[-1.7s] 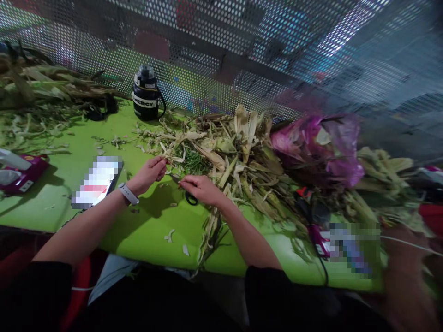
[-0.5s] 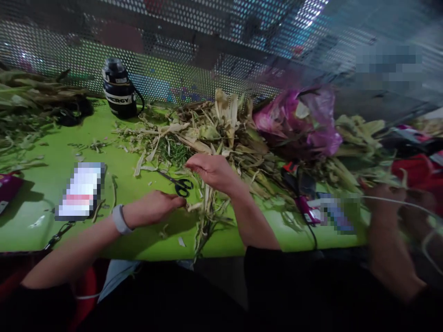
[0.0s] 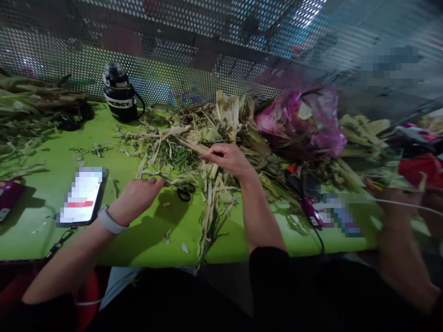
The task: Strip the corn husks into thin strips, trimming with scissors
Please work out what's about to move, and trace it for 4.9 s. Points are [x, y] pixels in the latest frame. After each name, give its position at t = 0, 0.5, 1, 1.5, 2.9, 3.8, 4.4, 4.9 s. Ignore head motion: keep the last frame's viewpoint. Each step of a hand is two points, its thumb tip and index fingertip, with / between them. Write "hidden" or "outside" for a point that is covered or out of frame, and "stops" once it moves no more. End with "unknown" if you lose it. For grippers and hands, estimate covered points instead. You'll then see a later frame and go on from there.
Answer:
small pale corn husk piece: [166, 182] [164, 174] [161, 165] [159, 156] [166, 167] [165, 169] [168, 177] [168, 182]
left hand: [150, 185]/[157, 183] [126, 164]/[129, 161] [137, 158]/[136, 157] [146, 169]/[150, 164] [161, 176]/[165, 176] [162, 172]/[161, 173] [165, 175]/[164, 173] [166, 173]/[165, 175]
right hand: [202, 158]/[207, 163] [259, 166]/[258, 174] [205, 162]/[207, 155] [197, 154]/[194, 150] unknown

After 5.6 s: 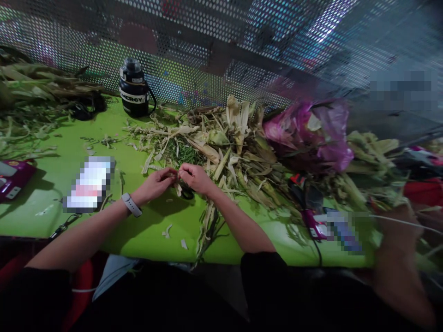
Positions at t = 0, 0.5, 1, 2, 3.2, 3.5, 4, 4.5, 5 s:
small pale corn husk piece: [178, 185] [181, 185] [183, 189] [181, 197] stops
left hand: [178, 179]/[182, 176] [175, 179]/[176, 176] [179, 183]/[180, 186] [184, 191]/[179, 194] unknown
right hand: [178, 172]/[181, 179] [176, 173]/[181, 180] [177, 174]/[181, 179] [180, 168]/[187, 174] [176, 168]/[177, 168] [194, 164]/[189, 162] [184, 189]/[178, 187] stops

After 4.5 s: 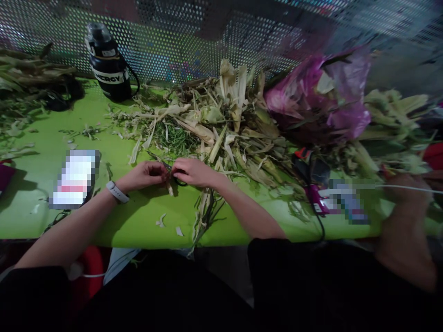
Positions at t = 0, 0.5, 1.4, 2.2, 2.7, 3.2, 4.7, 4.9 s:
small pale corn husk piece: [170, 186] [170, 186] [169, 184] [168, 186] [168, 185] [168, 185] [160, 182] [160, 181]
left hand: [168, 180]/[168, 179] [167, 179]/[166, 178] [167, 177]/[167, 171] [167, 177]/[168, 177] [167, 182]/[167, 176] [166, 182]/[166, 176] [157, 179]/[161, 172] [157, 179]/[160, 172]
right hand: [175, 175]/[173, 176] [172, 177]/[170, 176] [172, 177]/[171, 177] [172, 184]/[171, 184] [174, 179]/[171, 176] [171, 178]/[167, 173] [169, 174]/[164, 171] [169, 174]/[165, 173]

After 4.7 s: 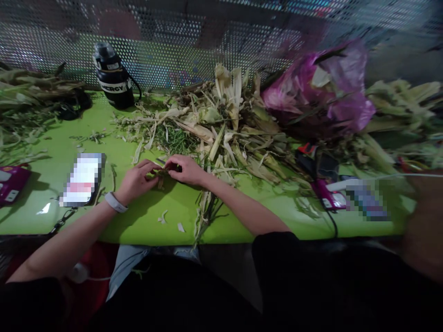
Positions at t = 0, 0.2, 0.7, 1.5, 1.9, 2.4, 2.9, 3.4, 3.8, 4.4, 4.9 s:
left hand: [159, 177]/[162, 171] [158, 177]/[161, 171] [158, 177]/[161, 173] [157, 178]/[160, 173] [158, 179]/[159, 174] [156, 180]/[158, 175] [155, 177]/[157, 176] [158, 176]/[156, 178] [160, 177]/[159, 179] stops

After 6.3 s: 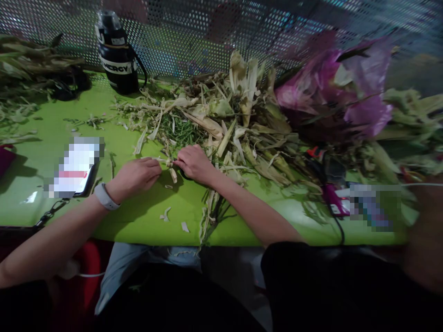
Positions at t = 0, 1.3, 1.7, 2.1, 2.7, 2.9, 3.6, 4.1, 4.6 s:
small pale corn husk piece: [172, 172] [173, 184] [170, 181] [167, 183] [169, 188] [166, 188] [163, 180] [168, 182] [166, 184]
left hand: [160, 174]/[158, 179] [167, 178]/[163, 183] [162, 168]/[161, 171] [166, 175]/[164, 167] [169, 184]/[168, 171] [169, 181]/[166, 170] [161, 170]/[163, 166] [162, 171]/[167, 160] [161, 176]/[165, 165]
right hand: [172, 162]/[178, 164] [172, 174]/[181, 176] [171, 161]/[180, 164] [165, 165]/[175, 168] [163, 166]/[171, 170] [163, 163]/[172, 170] [165, 159]/[175, 167] [168, 157]/[175, 166] [163, 160]/[173, 168]

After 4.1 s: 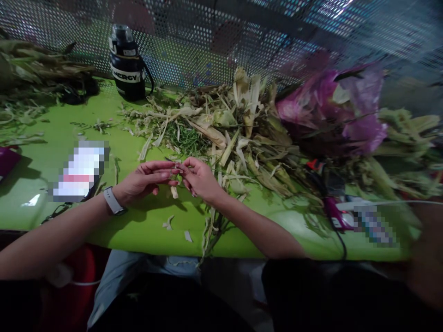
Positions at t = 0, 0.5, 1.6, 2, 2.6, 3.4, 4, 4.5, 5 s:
small pale corn husk piece: [174, 189] [172, 191] [171, 191] [172, 186] [168, 187] [164, 185] [153, 177] [159, 173] [167, 182]
left hand: [169, 178]/[174, 167] [168, 184]/[172, 173] [174, 183]/[175, 173] [173, 181]/[174, 167] [168, 179]/[170, 168] [166, 178]/[164, 166] [149, 159]/[147, 143] [153, 160]/[154, 147] [165, 170]/[165, 160]
right hand: [176, 165]/[181, 173] [171, 167]/[179, 176] [173, 175]/[180, 178] [175, 170]/[178, 171] [171, 183]/[169, 171] [178, 188]/[177, 186] [184, 181]/[178, 181] [204, 150]/[205, 168] [188, 161]/[198, 176]

